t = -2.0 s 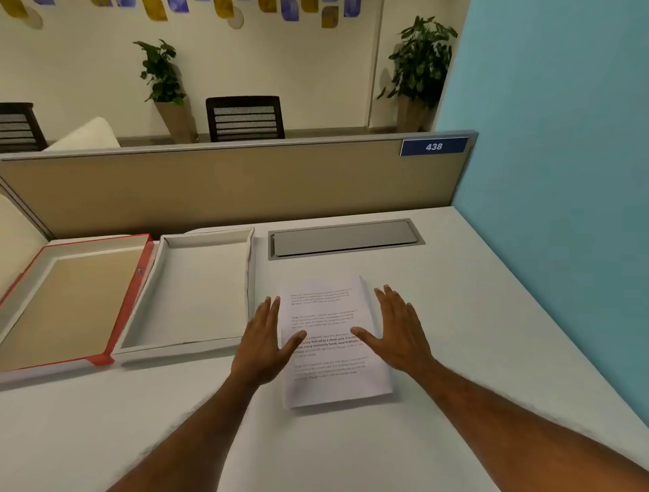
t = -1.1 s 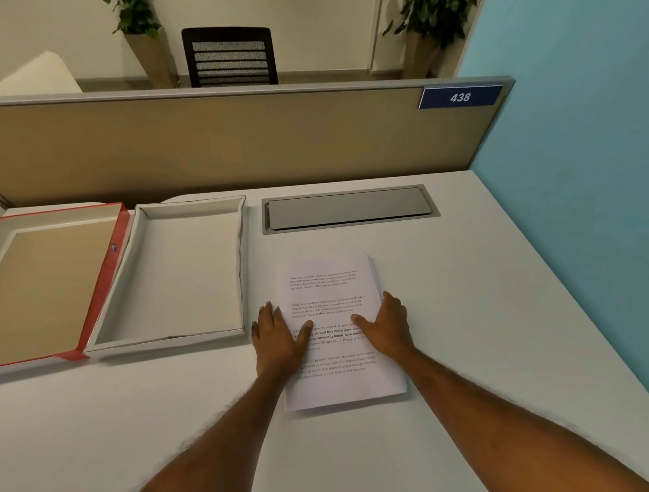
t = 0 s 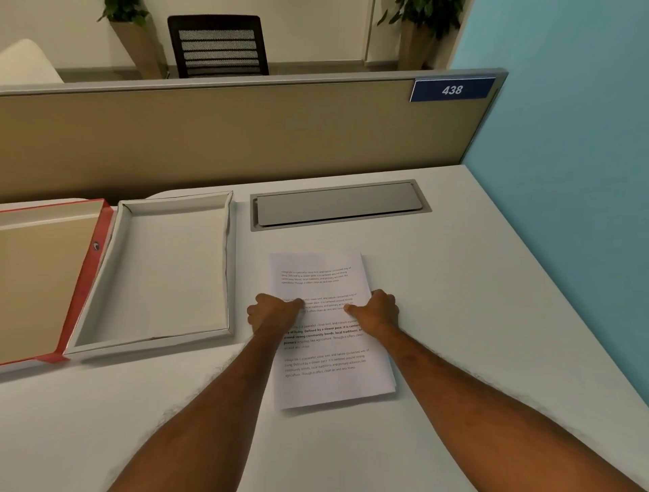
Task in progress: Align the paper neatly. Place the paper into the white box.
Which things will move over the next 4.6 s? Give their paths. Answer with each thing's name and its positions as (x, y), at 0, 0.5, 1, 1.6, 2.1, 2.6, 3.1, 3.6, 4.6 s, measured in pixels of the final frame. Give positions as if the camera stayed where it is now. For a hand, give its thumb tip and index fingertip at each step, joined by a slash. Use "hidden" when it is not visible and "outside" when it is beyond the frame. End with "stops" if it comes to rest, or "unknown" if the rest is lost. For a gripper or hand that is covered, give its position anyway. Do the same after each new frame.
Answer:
stack of printed white paper: (326, 326) (325, 325) (330, 327) (327, 270) (333, 302) (336, 305) (336, 303) (331, 293) (270, 293)
left hand: (304, 302)/(272, 304) (301, 296)/(289, 294) (295, 293)/(284, 290) (287, 264)/(274, 255) (261, 259)/(273, 255) (249, 255)/(269, 247) (290, 311)/(273, 293) (285, 330)/(281, 316) (219, 312)/(218, 317)
right hand: (345, 305)/(372, 301) (344, 305)/(371, 301) (346, 307)/(368, 302) (364, 257)/(369, 247) (397, 251)/(394, 245) (426, 249)/(402, 245) (381, 300)/(396, 286) (372, 319)/(377, 308) (314, 297)/(319, 301)

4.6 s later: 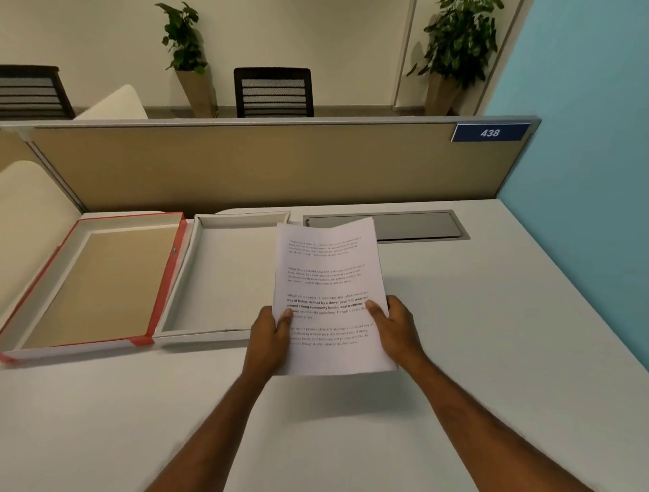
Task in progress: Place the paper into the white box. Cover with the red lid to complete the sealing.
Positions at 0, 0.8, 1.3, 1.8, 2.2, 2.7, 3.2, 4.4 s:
stack of printed white paper: (330, 296) (214, 266) (209, 261) (209, 263) (198, 282) stops
left hand: (287, 308)/(283, 314) (196, 276)/(192, 287) (195, 276)/(190, 284) (200, 279)/(187, 285) (209, 284)/(193, 276) (216, 317)/(194, 286) (180, 358)/(151, 327) (57, 335)/outside
right hand: (370, 301)/(372, 306) (265, 271)/(274, 278) (256, 271)/(268, 276) (243, 283)/(264, 272) (236, 288)/(255, 269) (244, 323)/(269, 282) (225, 356)/(249, 302) (119, 333)/(154, 288)

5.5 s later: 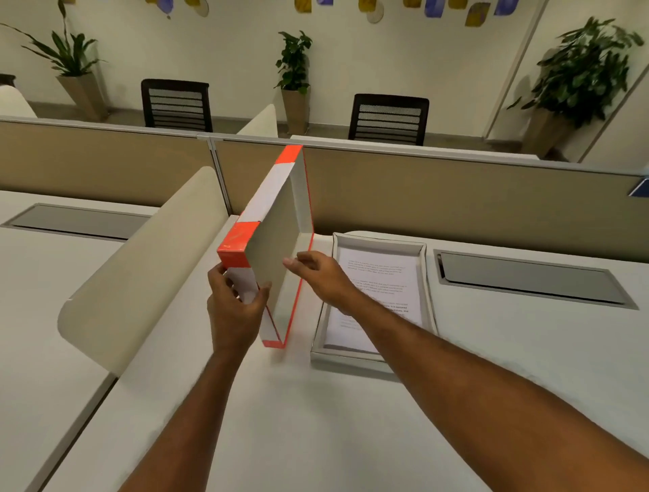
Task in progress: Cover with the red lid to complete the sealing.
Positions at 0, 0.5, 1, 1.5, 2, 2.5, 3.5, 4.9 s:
red box lid: (274, 243) (332, 237) (361, 250) (387, 262) (385, 256) (381, 277) (380, 293) (372, 305)
left hand: (273, 285)/(236, 265) (330, 304)/(313, 259) (273, 282)/(283, 290) (325, 283)/(325, 274) (327, 262)/(330, 260) (326, 296)/(323, 288) (333, 322)/(324, 311) (372, 271)/(364, 252)
right hand: (284, 256)/(298, 250) (323, 235)/(344, 232) (413, 259)/(416, 250) (451, 274)/(449, 267) (447, 265)/(440, 264) (435, 303)/(429, 293) (424, 330)/(443, 313) (401, 265)/(411, 250)

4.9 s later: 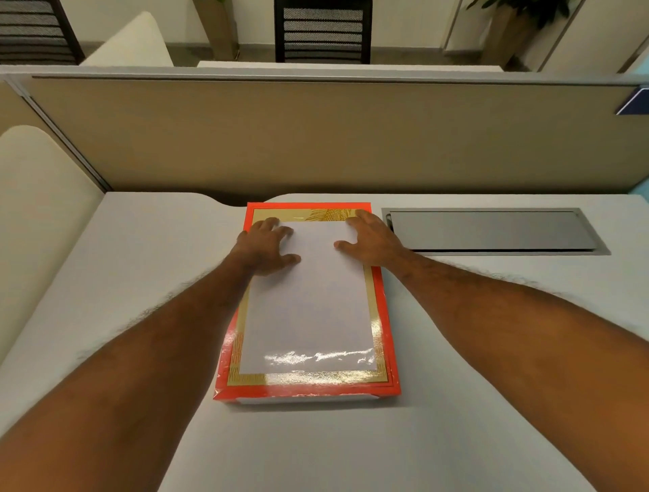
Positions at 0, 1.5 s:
left hand: (299, 257)/(289, 230) (305, 346)/(289, 302)
right hand: (336, 243)/(351, 219) (365, 349)/(380, 306)

